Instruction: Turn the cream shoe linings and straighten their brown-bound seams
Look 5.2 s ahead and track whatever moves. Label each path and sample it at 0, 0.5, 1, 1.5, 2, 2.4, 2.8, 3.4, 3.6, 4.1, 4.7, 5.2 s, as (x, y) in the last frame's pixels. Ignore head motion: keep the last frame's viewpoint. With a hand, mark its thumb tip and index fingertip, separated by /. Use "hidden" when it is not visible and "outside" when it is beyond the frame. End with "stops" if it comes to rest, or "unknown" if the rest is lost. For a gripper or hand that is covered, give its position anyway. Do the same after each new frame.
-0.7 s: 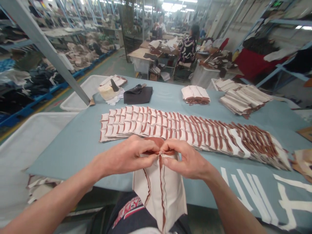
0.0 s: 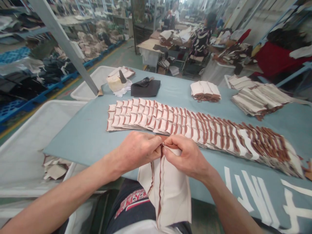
cream shoe lining with brown seams: (165, 182) (170, 201) (165, 201) (173, 198) (178, 197) (178, 197) (177, 198) (178, 199) (176, 197) (171, 194) (175, 191) (180, 187)
left hand: (155, 144)/(155, 150) (159, 158)/(158, 163) (161, 168)/(165, 178) (165, 177)/(164, 185) (171, 179)/(165, 187) (171, 177)/(169, 185) (173, 179)/(173, 188) (170, 173)/(165, 184) (164, 170)/(161, 177) (170, 164)/(168, 173) (162, 170)/(171, 168) (165, 163)/(173, 162)
right hand: (166, 149)/(169, 154) (168, 159)/(172, 163) (170, 166)/(177, 169) (170, 174)/(179, 176) (178, 177)/(178, 177) (177, 174)/(178, 176) (180, 174)/(180, 180) (180, 165)/(181, 171) (177, 163)/(178, 168) (177, 170)/(183, 176) (175, 174)/(179, 173) (181, 170)/(181, 173)

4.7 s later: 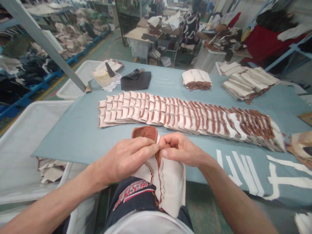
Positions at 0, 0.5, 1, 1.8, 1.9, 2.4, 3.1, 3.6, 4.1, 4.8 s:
cream shoe lining with brown seams: (162, 172) (166, 167) (161, 163) (161, 160) (162, 160) (167, 163) (160, 153) (162, 157) (157, 167) (150, 175)
left hand: (150, 155)/(158, 152) (152, 148)/(159, 146) (159, 142)/(151, 154) (166, 147)/(153, 152) (169, 148)/(152, 151) (160, 152)/(151, 158) (143, 130)/(136, 139) (158, 143)/(157, 146) (163, 149)/(155, 155) (156, 159)/(145, 158)
right hand: (161, 157)/(166, 156) (167, 152)/(168, 155) (170, 148)/(166, 153) (169, 145)/(166, 151) (169, 144)/(167, 151) (170, 150)/(168, 155) (176, 140)/(188, 143) (167, 148)/(175, 150) (167, 153)/(172, 154) (161, 153)/(163, 156)

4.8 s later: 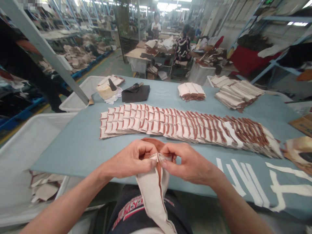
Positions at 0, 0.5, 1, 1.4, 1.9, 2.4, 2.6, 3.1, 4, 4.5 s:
cream shoe lining with brown seams: (154, 182) (159, 185) (160, 179) (161, 180) (161, 177) (164, 180) (160, 177) (160, 173) (156, 175) (155, 174)
left hand: (158, 166)/(148, 166) (155, 158)/(148, 162) (158, 152)/(158, 149) (158, 152)/(160, 157) (160, 154)/(156, 158) (162, 157)/(163, 166) (162, 154)/(158, 161) (156, 155)/(158, 156) (165, 160)/(158, 164) (158, 159)/(157, 166)
right hand: (163, 161)/(165, 164) (163, 154)/(162, 158) (169, 151)/(169, 157) (170, 151)/(170, 157) (165, 151)/(168, 155) (172, 151)/(172, 156) (168, 150)/(169, 155) (171, 156)/(171, 164) (166, 156)/(166, 160) (166, 156)/(164, 146)

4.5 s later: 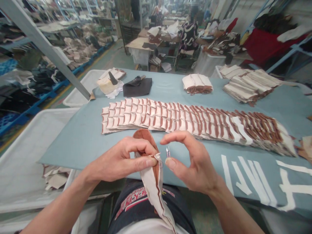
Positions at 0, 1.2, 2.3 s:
cream shoe lining with brown seams: (153, 177) (146, 178) (150, 172)
left hand: (156, 161)/(155, 168) (150, 146)/(139, 162) (145, 143)/(147, 149)
right hand: (164, 157)/(162, 146) (152, 161)/(165, 161) (156, 144)/(167, 148)

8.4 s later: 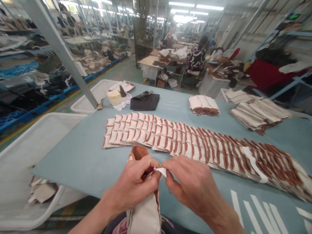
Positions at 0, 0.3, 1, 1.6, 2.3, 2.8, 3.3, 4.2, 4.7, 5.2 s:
cream shoe lining with brown seams: (145, 201) (158, 202) (174, 212) (160, 202) (161, 202) (164, 193) (159, 203) (155, 203) (154, 195) (154, 197)
white fabric strip: (161, 172) (169, 181) (177, 183) (169, 171) (172, 177) (183, 191) (177, 196) (173, 195) (172, 193) (171, 189)
small metal thread snips: hidden (179, 183) (188, 183) hidden hidden hidden hidden hidden hidden hidden
left hand: (154, 171)/(156, 177) (162, 178)/(167, 182) (169, 184)/(174, 189) (146, 168)/(146, 179) (153, 177)/(152, 188) (166, 175)/(166, 188) (161, 181)/(157, 198) (157, 179)/(155, 197) (160, 188)/(161, 195) (157, 179)/(149, 193)
right hand: (169, 168)/(164, 174) (173, 185)/(169, 174) (177, 184)/(173, 183) (169, 167)/(167, 172) (175, 176)/(171, 182) (178, 182)/(176, 189) (172, 189)/(171, 195) (167, 185)/(168, 188) (165, 185)/(165, 188) (162, 183)/(164, 185)

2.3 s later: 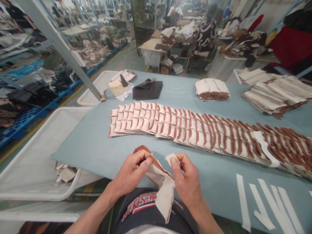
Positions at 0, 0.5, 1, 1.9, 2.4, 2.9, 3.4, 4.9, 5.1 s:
cream shoe lining with brown seams: (160, 180) (160, 171) (157, 180) (153, 180) (152, 174) (153, 176) (153, 168) (149, 168) (147, 160)
white fabric strip: (172, 159) (178, 169) (174, 175) (170, 174) (170, 172) (169, 169) (169, 165) (171, 200) (171, 196)
left hand: (152, 158)/(152, 169) (163, 156)/(164, 168) (159, 161)/(156, 176) (155, 160)/(154, 176) (158, 168)/(159, 174) (155, 160)/(148, 172) (158, 160)/(157, 167) (157, 166)/(157, 172) (157, 166)/(158, 173)
right hand: (174, 158)/(171, 164) (174, 161)/(172, 168) (169, 168)/(168, 174) (165, 165)/(166, 168) (163, 165)/(164, 168) (161, 163)/(163, 166) (161, 158)/(163, 161) (161, 161)/(169, 172) (163, 159)/(168, 171)

